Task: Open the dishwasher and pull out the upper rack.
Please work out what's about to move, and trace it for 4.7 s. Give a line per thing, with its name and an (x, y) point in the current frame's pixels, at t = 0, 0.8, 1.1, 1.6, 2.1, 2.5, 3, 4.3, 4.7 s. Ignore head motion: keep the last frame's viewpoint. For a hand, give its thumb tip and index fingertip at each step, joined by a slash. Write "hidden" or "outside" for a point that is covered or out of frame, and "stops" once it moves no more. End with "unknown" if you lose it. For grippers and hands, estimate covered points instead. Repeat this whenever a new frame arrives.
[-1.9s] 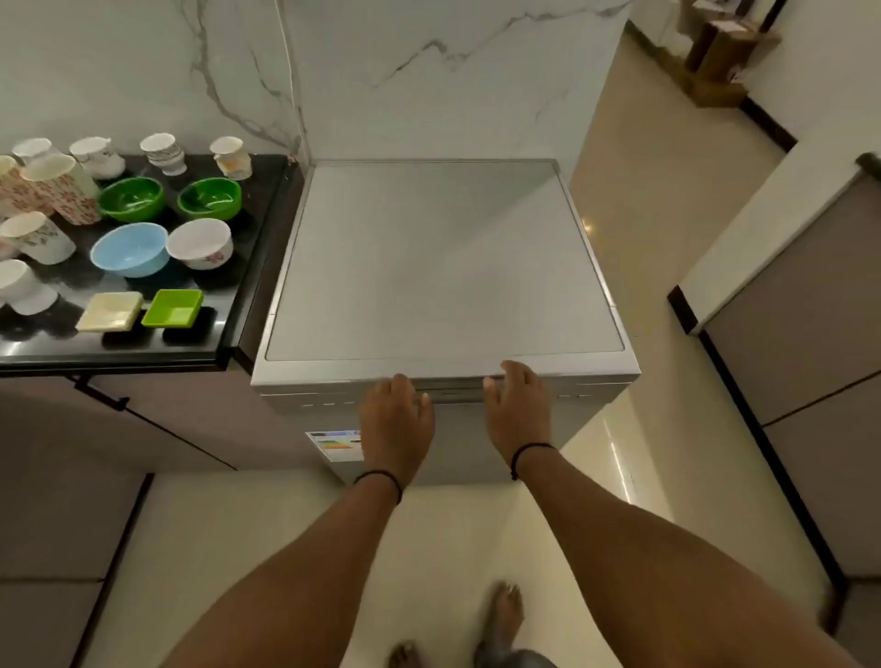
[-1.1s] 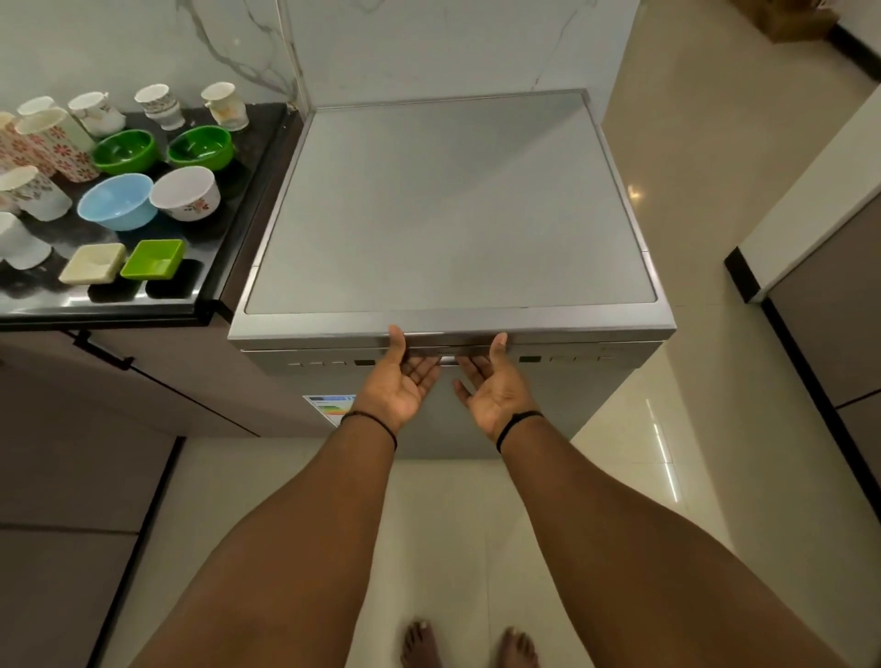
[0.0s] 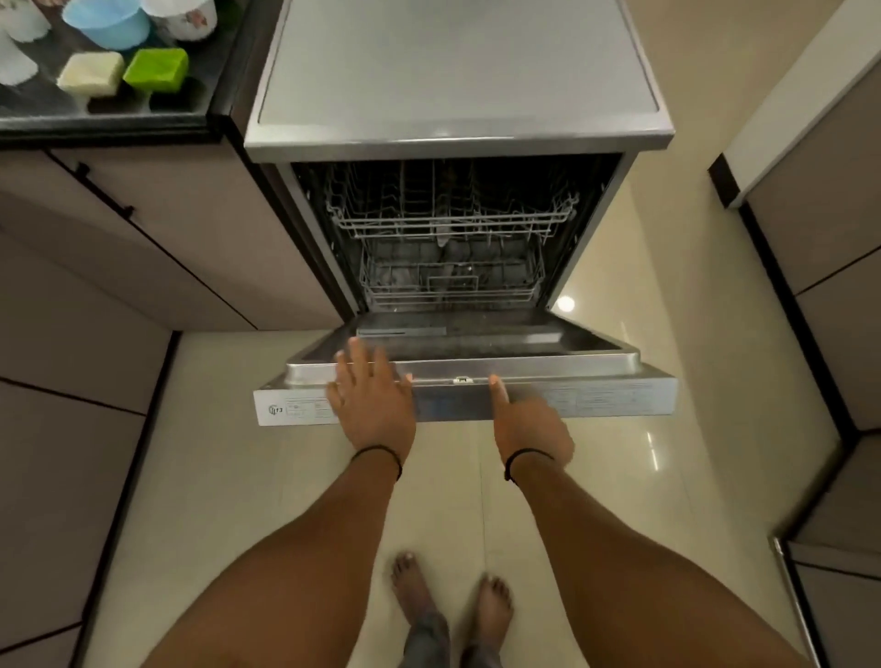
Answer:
silver dishwasher door: (461, 347) (463, 414) (462, 422) (465, 416) (457, 412) stops
left hand: (404, 374)/(377, 342) (414, 544)/(416, 525) (431, 546)/(432, 523) (439, 521)/(430, 493) (431, 481)/(418, 448) (425, 407)/(401, 364) (256, 361)/(236, 305) outside (124, 68)/(129, 18)
right hand: (498, 372)/(506, 422) (453, 539)/(462, 516) (452, 549)/(451, 517) (442, 531)/(455, 489) (448, 489)/(459, 451) (431, 421)/(452, 372) (293, 346)/(315, 271) (29, 63)/(65, 3) (146, 70)/(187, 34)

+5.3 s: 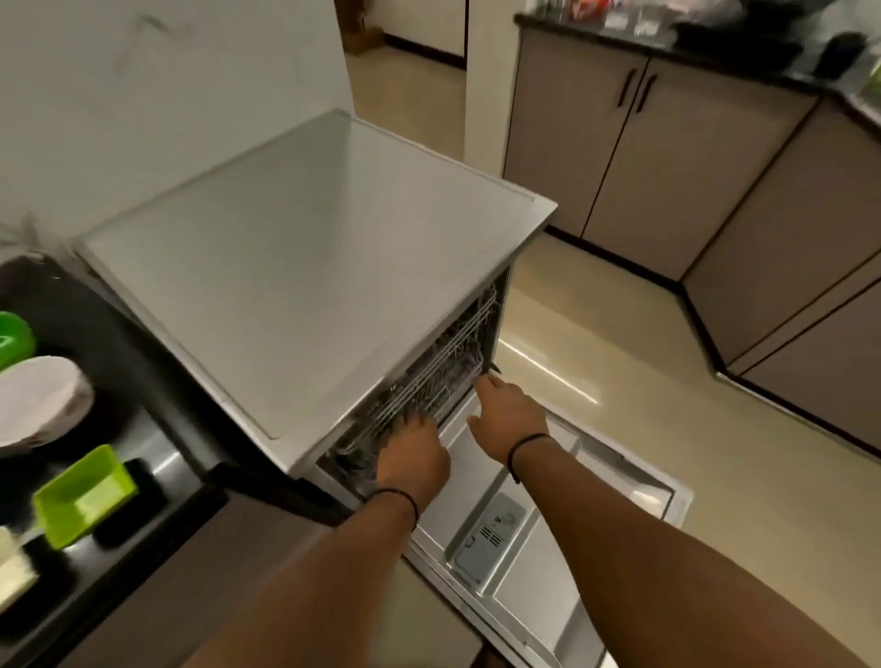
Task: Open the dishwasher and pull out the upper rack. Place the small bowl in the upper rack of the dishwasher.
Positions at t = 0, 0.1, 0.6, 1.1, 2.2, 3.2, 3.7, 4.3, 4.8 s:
gray wire upper rack: (427, 379) (427, 379) (425, 378) (454, 400) (512, 446) stops
cream square bowl: (11, 567) (11, 567) (11, 567) (11, 567) (11, 567) (11, 567) outside (407, 370) (595, 366)
lime green square bowl: (84, 496) (84, 496) (84, 496) (84, 496) (84, 496) (84, 496) (113, 482) (464, 396) (683, 422)
left hand: (433, 448)/(425, 421) (427, 428)/(408, 390) (425, 412)/(408, 397) (515, 466)/(504, 477) (578, 518)/(546, 499) (16, 610)/outside (18, 556)/outside (455, 388)/(403, 388) (641, 383)/(587, 374)
right hand: (472, 412)/(476, 379) (464, 406)/(465, 371) (443, 384)/(430, 361) (536, 433)/(528, 431) (600, 498)/(576, 462) (95, 549)/(69, 448) (90, 562)/(118, 458) (451, 433)/(476, 363) (689, 407)/(719, 407)

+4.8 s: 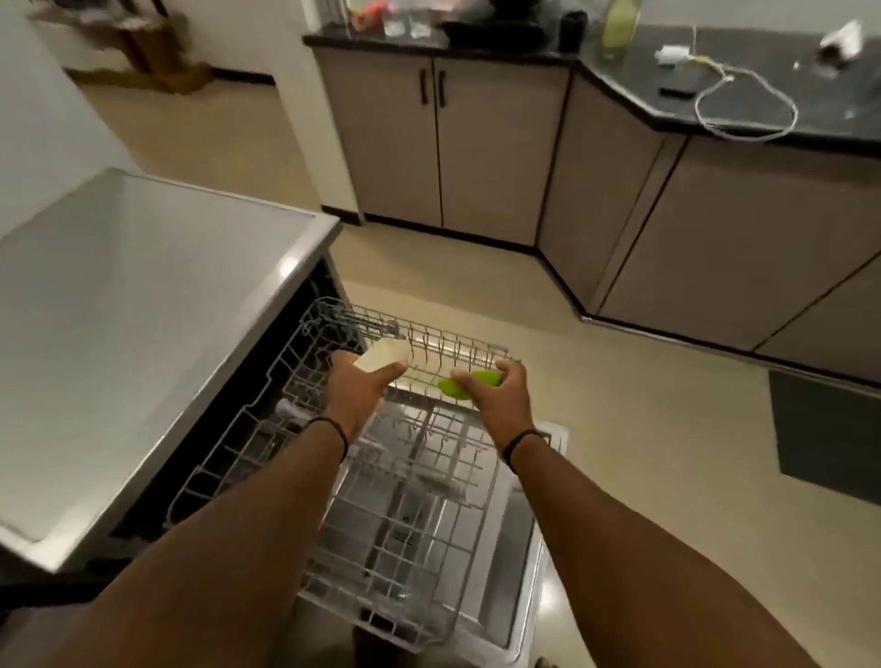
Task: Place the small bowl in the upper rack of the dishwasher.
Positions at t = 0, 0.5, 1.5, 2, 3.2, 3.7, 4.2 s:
cream square bowl: (383, 357) (396, 410) (391, 396) (388, 387) (414, 377) hidden hidden
lime green square bowl: (471, 381) (471, 409) (454, 392) (460, 404) stops
left hand: (410, 362)/(372, 367) (399, 424)/(382, 393) (396, 411)/(380, 382) (382, 401)/(389, 386) (348, 416)/(337, 371) (308, 407)/(283, 353) outside
right hand: (452, 371)/(492, 360) (452, 400)/(486, 393) (435, 384)/(466, 373) (376, 386)/(396, 371) (396, 377)/(431, 367) (339, 381)/(366, 346) outside

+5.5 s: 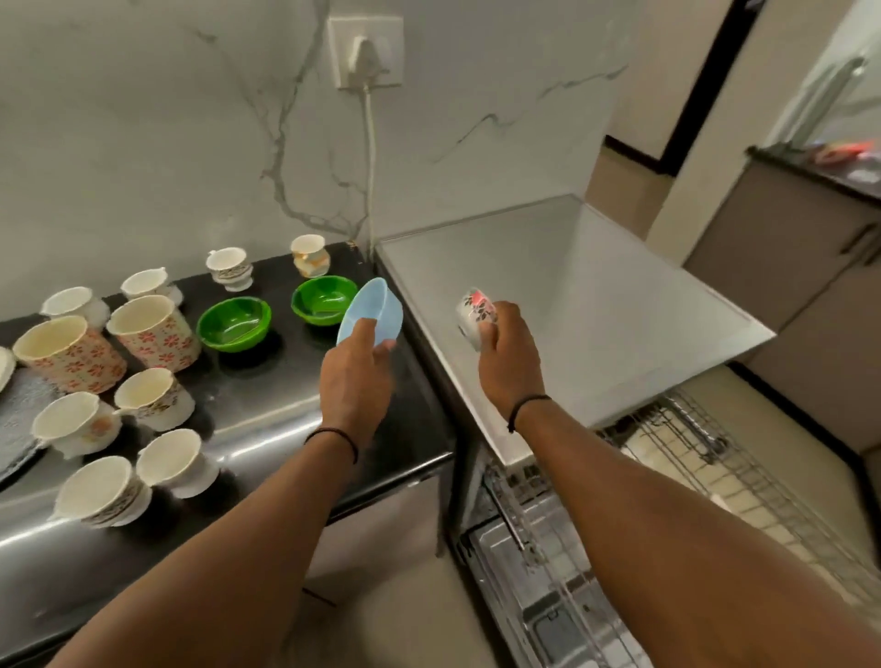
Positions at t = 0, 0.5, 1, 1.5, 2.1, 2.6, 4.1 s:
light blue bowl: (370, 314) (740, 373) (751, 575) (641, 546) (649, 547) (654, 551) (662, 527)
white floral bowl: (476, 317) outside outside (749, 586) (728, 584) (715, 595) (718, 609)
left hand: (384, 338)/(375, 324) (725, 376)/(708, 356) (776, 533)/(759, 546) (668, 527)/(650, 532) (675, 530)/(658, 527) (686, 534)/(665, 533) (658, 508)/(649, 495)
right hand: (488, 321)/(489, 315) (823, 448)/outside (849, 588)/outside (724, 568)/(752, 572) (719, 568)/(742, 569) (712, 580)/(730, 577) (665, 521)/(691, 528)

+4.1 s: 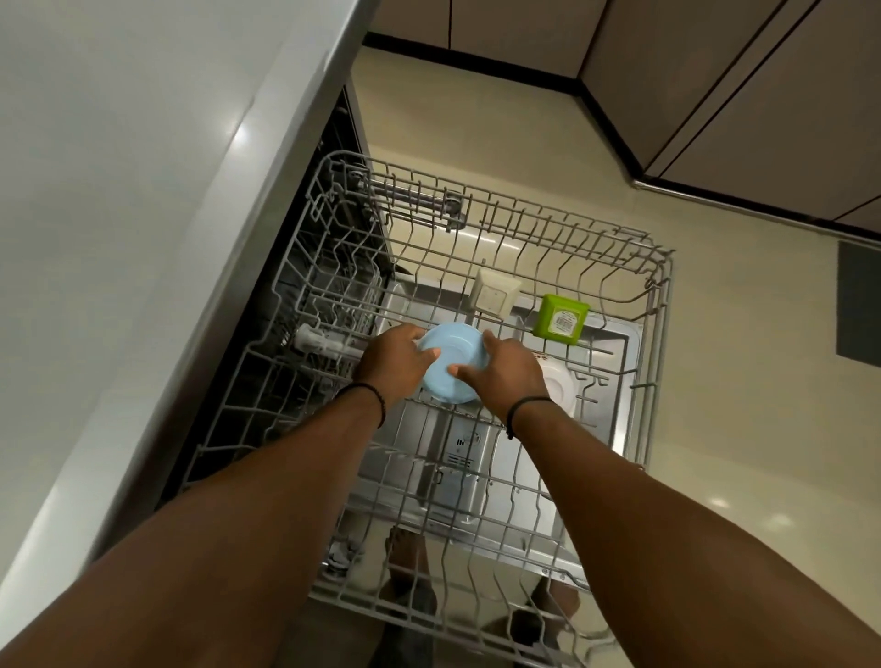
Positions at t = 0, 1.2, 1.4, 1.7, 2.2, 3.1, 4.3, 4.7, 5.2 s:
round green bowl: hidden hidden outside outside outside hidden (369, 351) (339, 326) (336, 334)
round green bowl: outside outside outside outside outside hidden (532, 338) (425, 319) (399, 327)
left hand: (436, 349)/(421, 334) (436, 405)/(406, 357) (40, 537)/outside unknown
right hand: (449, 365)/(480, 337) (571, 374)/(575, 322) (359, 392)/(369, 293) unknown

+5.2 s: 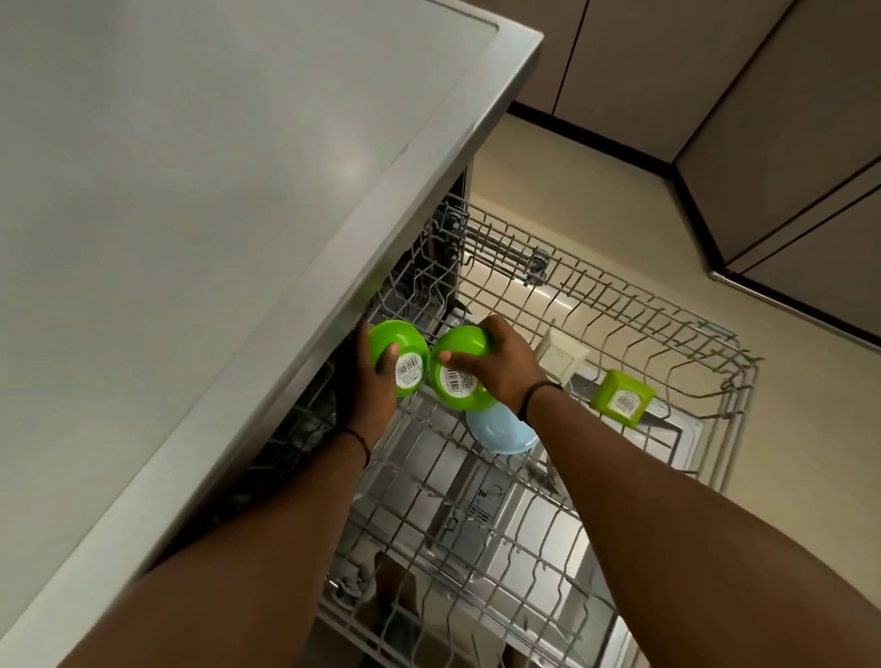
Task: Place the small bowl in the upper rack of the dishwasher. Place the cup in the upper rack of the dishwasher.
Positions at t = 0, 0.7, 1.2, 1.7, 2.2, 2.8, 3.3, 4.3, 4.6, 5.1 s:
round green bowl: (399, 358) (424, 366) (438, 363) (443, 364) (442, 372) (445, 372) (445, 372) hidden hidden hidden
round green bowl: (464, 368) (502, 316) (484, 324) (479, 319) (477, 320) (488, 324) (532, 372) hidden hidden hidden
left hand: (396, 343)/(371, 328) (406, 316)/(395, 349) (422, 320)/(415, 337) (466, 379)/(422, 330) (466, 395)/(418, 342) (469, 388)/(424, 329) (500, 465)/(437, 367) unknown
right hand: (440, 355)/(473, 327) (490, 290)/(521, 287) (466, 296)/(496, 295) (472, 299)/(493, 292) (474, 301)/(490, 285) (493, 322)/(506, 284) (585, 418)/(591, 338) unknown

